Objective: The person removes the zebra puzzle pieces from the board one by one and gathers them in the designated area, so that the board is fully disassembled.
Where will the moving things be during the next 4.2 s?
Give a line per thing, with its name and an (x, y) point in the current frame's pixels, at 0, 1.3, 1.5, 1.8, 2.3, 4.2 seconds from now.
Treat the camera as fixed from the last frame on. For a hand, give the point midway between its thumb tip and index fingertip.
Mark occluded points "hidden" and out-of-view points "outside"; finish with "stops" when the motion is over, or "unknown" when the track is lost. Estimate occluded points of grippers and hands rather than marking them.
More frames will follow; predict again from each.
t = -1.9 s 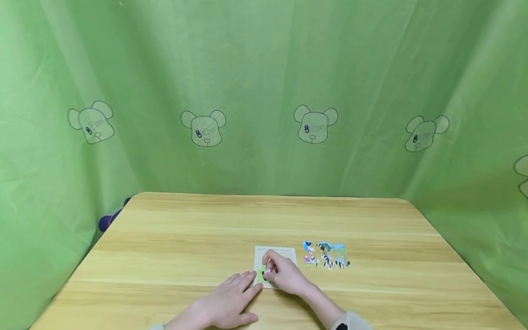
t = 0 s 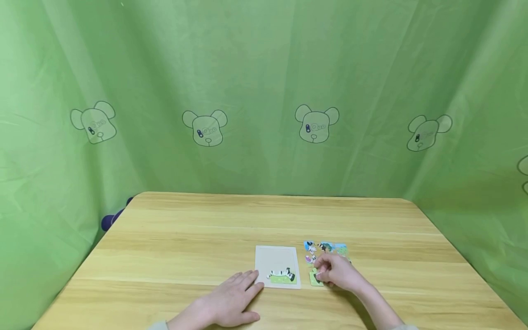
green edge puzzle piece with zebra belly: (276, 277) (276, 277) (275, 278) (276, 278) (277, 276) (333, 279)
right hand: (327, 272) (292, 273) (292, 277) (292, 277) (294, 275) (348, 275)

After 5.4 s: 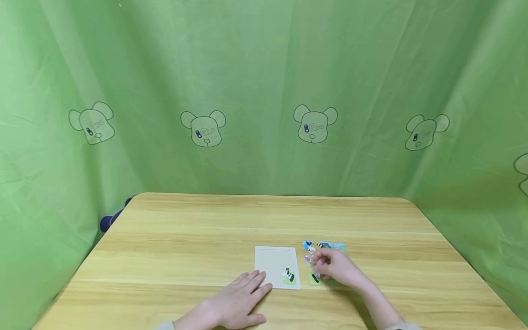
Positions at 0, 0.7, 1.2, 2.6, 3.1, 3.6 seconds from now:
green corner puzzle piece with striped zebra leg: (288, 277) (288, 276) (289, 277) (347, 270) (353, 280) (350, 278)
right hand: (324, 264) (298, 273) (299, 275) (356, 262) (363, 273) (361, 271)

